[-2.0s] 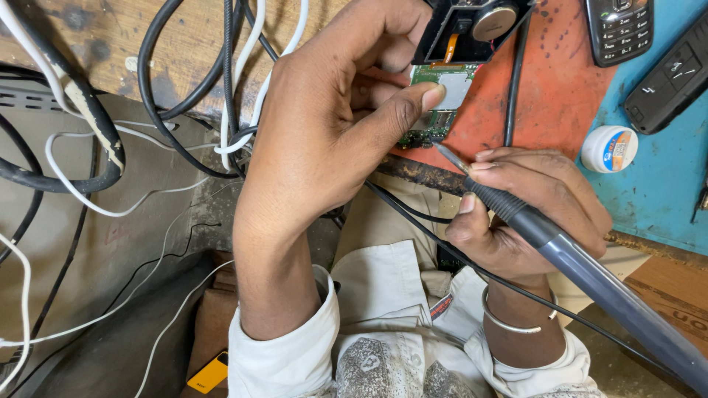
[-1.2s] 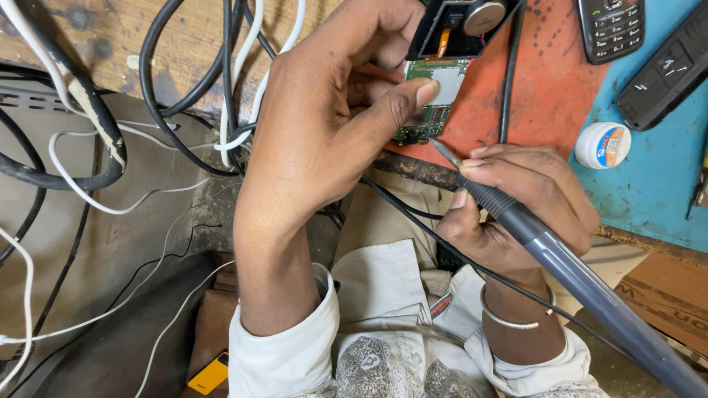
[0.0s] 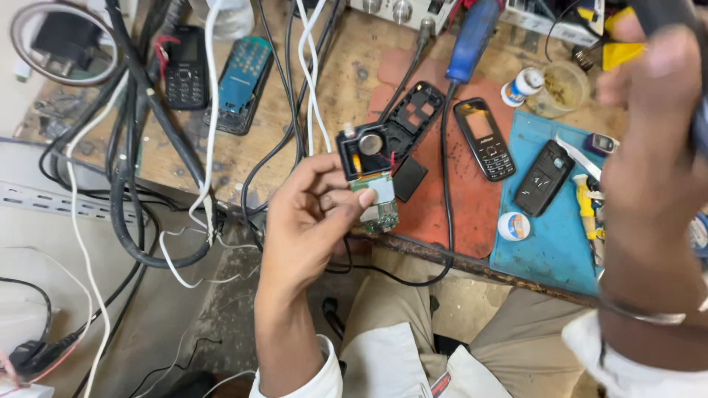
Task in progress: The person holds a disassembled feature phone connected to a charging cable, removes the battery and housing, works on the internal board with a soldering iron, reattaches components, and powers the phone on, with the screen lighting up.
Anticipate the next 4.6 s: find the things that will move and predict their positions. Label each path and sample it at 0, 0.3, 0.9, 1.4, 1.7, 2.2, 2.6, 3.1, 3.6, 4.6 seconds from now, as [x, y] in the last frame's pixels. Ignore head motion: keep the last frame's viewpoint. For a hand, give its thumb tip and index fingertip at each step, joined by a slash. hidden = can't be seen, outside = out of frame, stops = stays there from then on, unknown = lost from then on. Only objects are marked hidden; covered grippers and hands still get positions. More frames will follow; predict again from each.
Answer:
feature phone circuit board with screen: [372, 180] [343, 194] [296, 186] [220, 206] [204, 262] [172, 286] [323, 296] [308, 248] [302, 246] [296, 259]
white charging cable: hidden hidden hidden hidden hidden [314, 286] [362, 336] [453, 274] [376, 329] [388, 334]
left hand: [363, 201]/[356, 163] [337, 218]/[321, 175] [264, 199]/[278, 141] [167, 251]/[204, 182] [141, 330]/[181, 235] [118, 352]/[158, 263] [287, 339]/[303, 245] [272, 276]/[290, 203] [287, 282]/[305, 228] [283, 310]/[299, 235]
right hand: [641, 68]/[635, 38] [561, 8]/outside unknown

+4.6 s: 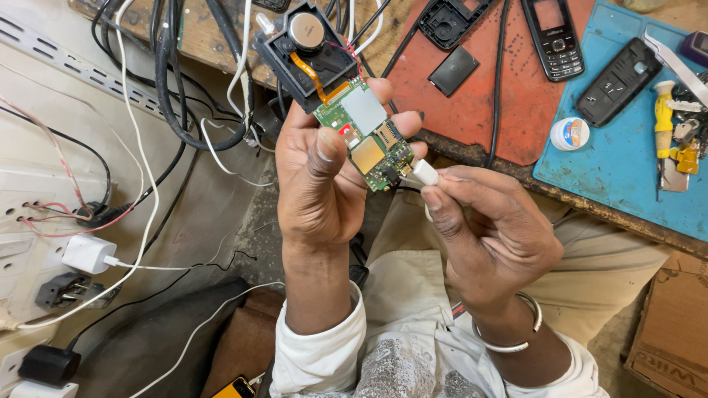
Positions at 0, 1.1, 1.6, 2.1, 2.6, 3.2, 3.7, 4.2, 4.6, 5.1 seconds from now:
feature phone circuit board with screen: [341, 102] [349, 112] [352, 102] [383, 92] [406, 107] [406, 105] [408, 109] [414, 113] [411, 116] [417, 118]
white charging cable: [429, 205] [431, 209] [429, 207] [422, 234] [410, 260] [412, 255] [412, 250] stops
flat black phone battery: [452, 70] [452, 70] [452, 70] [449, 76] [422, 118] [419, 119] [424, 128] [427, 134] [426, 136] [429, 131]
left hand: [325, 143]/[345, 88] [361, 167]/[360, 67] [362, 152]/[364, 82] [368, 114]/[393, 85] [391, 110]/[422, 94] [396, 111]/[418, 91] [405, 122]/[419, 90] [413, 131]/[415, 88] [414, 135]/[412, 88] [427, 147]/[406, 85]
right hand: [433, 197]/[449, 186] [444, 201]/[462, 191] [436, 200]/[453, 189] [443, 97]/[467, 70] [441, 160]/[438, 113] [443, 158]/[434, 112] [439, 167]/[446, 122] [435, 176]/[448, 120] [434, 180]/[446, 121] [433, 181]/[462, 122]

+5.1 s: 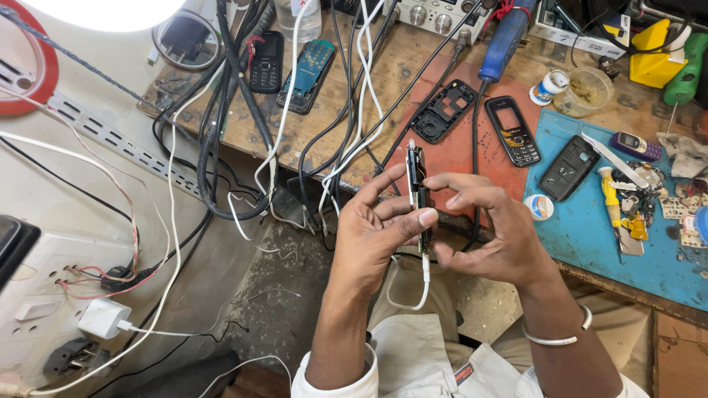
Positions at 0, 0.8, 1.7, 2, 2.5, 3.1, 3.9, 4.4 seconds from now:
feature phone circuit board with screen: [417, 196] [413, 183] [302, 166] [297, 196] [304, 196] [312, 199] [312, 198] [294, 196]
white charging cable: [416, 306] [428, 299] [359, 284] [349, 289] [347, 287] [350, 292] [351, 292] [345, 264]
left hand: [427, 219]/[406, 170] [410, 201]/[414, 188] [319, 193]/[301, 175] [312, 212]/[296, 197] [316, 214]/[303, 199] [323, 217]/[310, 202] [323, 218]/[310, 204] [309, 214]/[296, 205]
right hand: [434, 248]/[454, 200] [434, 237]/[462, 183] [406, 274]/[403, 261] [385, 297]/[386, 290] [380, 281]/[379, 275] [339, 253]/[334, 250] [338, 254]/[335, 249] [318, 263]/[335, 236]

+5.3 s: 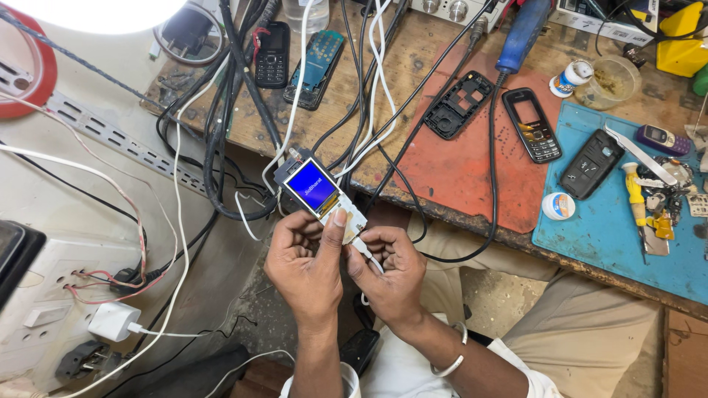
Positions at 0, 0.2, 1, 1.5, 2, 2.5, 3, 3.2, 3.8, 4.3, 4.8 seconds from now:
feature phone circuit board with screen: [322, 198] [325, 200] [320, 202] [294, 204] [272, 287] outside outside outside [184, 379] [385, 165] [386, 165]
white charging cable: [374, 262] [377, 264] [380, 263] [343, 279] hidden hidden hidden hidden hidden hidden hidden
thin black charging cable: [183, 348] [183, 348] [183, 348] [183, 348] [147, 380] [207, 372] [321, 349] [388, 332] [414, 318] [410, 300] [419, 300]
left hand: [338, 216]/[322, 210] [340, 217]/[324, 212] [339, 220]/[323, 215] [312, 224]/[296, 217] [282, 336]/[273, 301] outside outside outside [210, 389]/[185, 383] [390, 183]/[379, 175] [393, 186]/[379, 176]
right hand: [350, 253]/[364, 236] [353, 254]/[369, 236] [355, 254]/[368, 238] [327, 280]/[328, 260] outside/[157, 367] outside/[205, 388] [487, 357]/[480, 353] [589, 343]/[577, 337] [631, 334]/[633, 320] [451, 247]/[453, 220] [441, 237]/[433, 224]

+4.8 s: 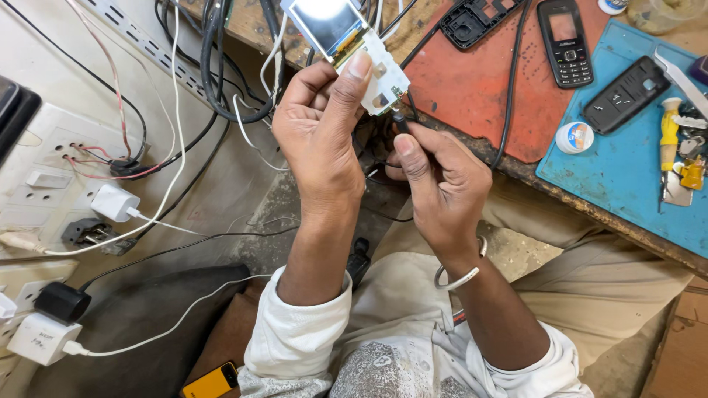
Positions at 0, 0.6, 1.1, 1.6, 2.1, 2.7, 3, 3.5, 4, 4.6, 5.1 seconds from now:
feature phone circuit board with screen: [350, 46] [341, 52] [350, 60] [312, 78] [337, 58] [300, 52] [292, 46] [288, 87] [285, 69] [285, 62] [285, 61]
thin black charging cable: [382, 214] [365, 204] [374, 200] [383, 178] [386, 122] [307, 91] [289, 82] [287, 140] [257, 110] [254, 104] [253, 103]
left hand: [353, 70]/[344, 63] [351, 74]/[336, 64] [365, 84]/[348, 74] [333, 104]/[310, 101] [348, 83]/[327, 77] [312, 74]/[295, 70] [300, 73]/[284, 68] [299, 108]/[284, 102] [292, 90]/[280, 82] [290, 85]/[280, 75] [290, 84]/[280, 76]
right hand: [404, 141]/[401, 129] [397, 145]/[390, 142] [401, 147]/[396, 139] [413, 198]/[420, 179] [417, 195]/[421, 196] [386, 187]/[390, 189] [378, 187]/[381, 188] [374, 200]/[376, 200] [367, 192]/[371, 191] stops

